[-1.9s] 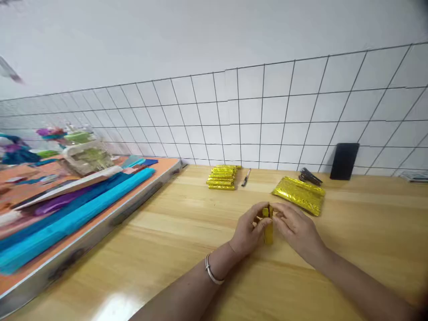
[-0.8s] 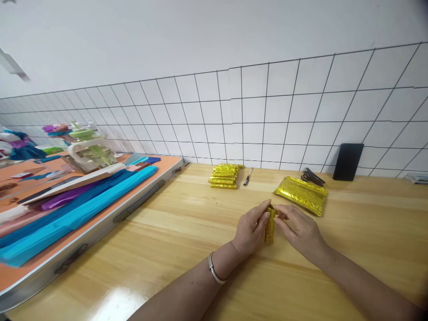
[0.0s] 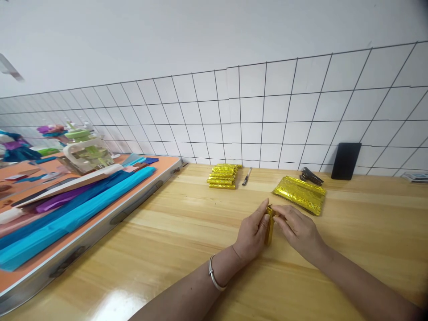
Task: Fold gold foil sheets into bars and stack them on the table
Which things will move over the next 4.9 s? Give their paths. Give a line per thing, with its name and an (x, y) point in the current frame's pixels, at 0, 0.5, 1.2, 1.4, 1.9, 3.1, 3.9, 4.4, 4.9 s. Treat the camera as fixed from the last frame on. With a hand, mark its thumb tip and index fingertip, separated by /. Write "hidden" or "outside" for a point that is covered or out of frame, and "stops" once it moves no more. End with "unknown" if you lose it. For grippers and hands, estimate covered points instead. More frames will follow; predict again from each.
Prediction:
folded gold foil bar: (270, 223) (271, 213) (274, 211) (271, 206) (270, 210) (273, 221) (251, 203) (230, 194) (219, 173)
left hand: (267, 217)/(268, 200) (271, 224)/(268, 199) (273, 222)/(274, 212) (267, 213)/(262, 205) (266, 213)/(262, 206) (278, 228)/(277, 220) (255, 202)/(252, 198) (232, 190)/(228, 190) (215, 171)/(216, 171)
right hand: (279, 220)/(272, 209) (277, 218)/(275, 200) (281, 211)/(278, 201) (287, 206)/(283, 198) (279, 216)/(276, 210) (274, 228)/(268, 223) (273, 227)/(266, 217) (274, 227)/(267, 222) (274, 226)/(268, 223)

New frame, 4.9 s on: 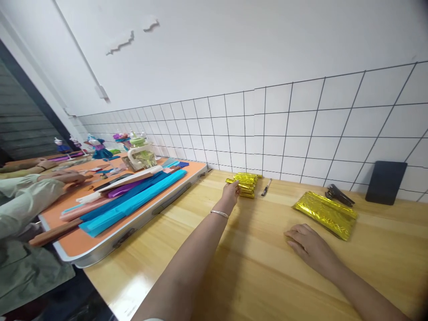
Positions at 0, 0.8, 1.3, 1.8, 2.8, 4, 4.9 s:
gold foil sheet with tan paper backing: (326, 214) (326, 214) (326, 214) (326, 214) (322, 210) (288, 225) (272, 219)
left hand: (237, 179)/(238, 180) (227, 186)/(224, 183) (232, 179)/(231, 176) (236, 178)/(235, 174) (260, 208)/(260, 203) (267, 212)/(269, 208) (257, 206)/(257, 204)
right hand: (292, 242)/(286, 238) (292, 242)/(286, 238) (291, 241)/(285, 237) (291, 242)/(285, 236) (324, 223)/(325, 220) (310, 222)/(305, 221) (326, 221)/(322, 217)

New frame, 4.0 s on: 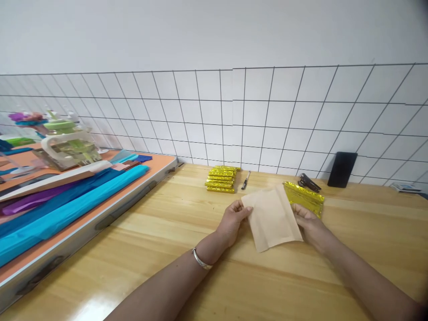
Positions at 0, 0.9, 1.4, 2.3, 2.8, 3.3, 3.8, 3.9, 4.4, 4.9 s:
gold foil sheet with tan paper backing: (272, 218) (256, 214) (257, 215) (259, 217) (267, 226) (260, 218) (262, 217) (264, 220) (271, 224) (272, 223)
left hand: (251, 208)/(252, 202) (239, 201)/(239, 199) (241, 202)/(240, 201) (246, 203)/(244, 203) (251, 210)/(243, 197) (249, 209)/(246, 201) (239, 208)/(238, 191) (239, 212)/(244, 196) (252, 226)/(257, 224) (253, 223)/(255, 222)
right hand: (292, 212)/(286, 211) (302, 208)/(297, 204) (305, 205)/(302, 204) (298, 211)/(296, 205) (299, 210)/(300, 201) (273, 248)/(267, 217) (286, 230)/(270, 223) (286, 228)/(273, 224) (282, 227)/(279, 226) (286, 235)/(286, 240)

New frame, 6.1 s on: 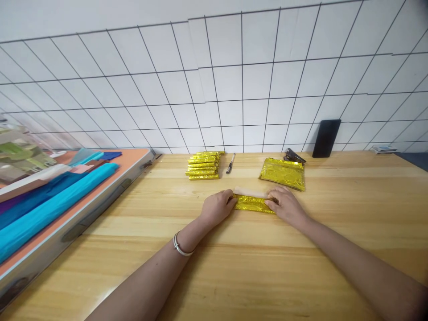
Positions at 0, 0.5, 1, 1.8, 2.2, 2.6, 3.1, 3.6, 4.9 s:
gold foil sheet with tan paper backing: (253, 202) (252, 204) (251, 202) (253, 203) (254, 201) (254, 200) (255, 200) (254, 200) (263, 206)
left hand: (235, 199)/(231, 202) (237, 197)/(232, 200) (235, 195)/(230, 191) (236, 195)/(233, 194) (236, 196)/(232, 196) (236, 196)/(231, 196) (236, 197)/(230, 196) (234, 193)/(230, 194) (258, 215)/(260, 200)
right hand: (267, 202)/(270, 203) (265, 204)/(269, 205) (268, 201)/(269, 203) (269, 197)/(270, 197) (271, 196)/(270, 190) (273, 196)/(271, 185) (274, 194)/(274, 192) (274, 193)/(275, 195) (268, 198)/(270, 200)

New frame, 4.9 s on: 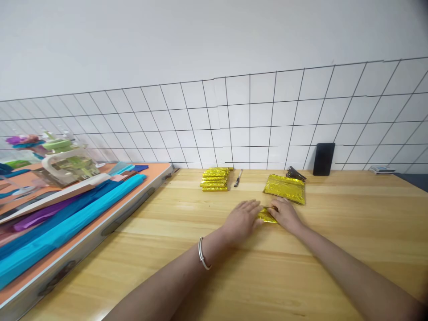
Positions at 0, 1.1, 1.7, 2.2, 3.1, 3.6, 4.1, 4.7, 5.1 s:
gold foil sheet with tan paper backing: (265, 215) (257, 215) (253, 217) (254, 218) (255, 218) (254, 217) (255, 220) (253, 219) (251, 220)
left hand: (260, 221)/(263, 209) (251, 222)/(260, 218) (249, 220)/(251, 208) (251, 226)/(252, 209) (249, 225)/(256, 212) (248, 226)/(255, 220) (250, 226)/(253, 225) (242, 221)/(245, 217) (240, 210)/(238, 212)
right hand: (270, 209)/(272, 211) (250, 224)/(252, 206) (252, 232)/(252, 210) (257, 232)/(257, 211) (258, 227)/(257, 212) (258, 227)/(257, 211) (257, 225)/(258, 222) (266, 222)/(260, 218) (270, 216)/(265, 214)

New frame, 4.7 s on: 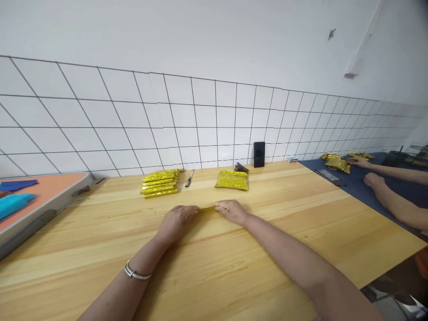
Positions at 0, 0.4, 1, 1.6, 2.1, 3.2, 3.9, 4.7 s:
gold foil sheet with tan paper backing: (206, 210) (203, 210) (204, 210) (201, 201) (200, 208) (203, 205) (206, 203) (202, 217)
left hand: (195, 213)/(198, 210) (191, 203)/(190, 206) (185, 200)/(181, 211) (189, 197)/(197, 192) (190, 200)/(196, 197) (182, 198)/(183, 208) (182, 201)/(184, 209) (197, 208)/(195, 214)
right hand: (218, 208)/(213, 207) (220, 201)/(216, 202) (219, 200)/(222, 207) (221, 197)/(219, 201) (212, 208)/(211, 211) (217, 198)/(216, 202) (222, 197)/(224, 202) (216, 204)/(215, 208)

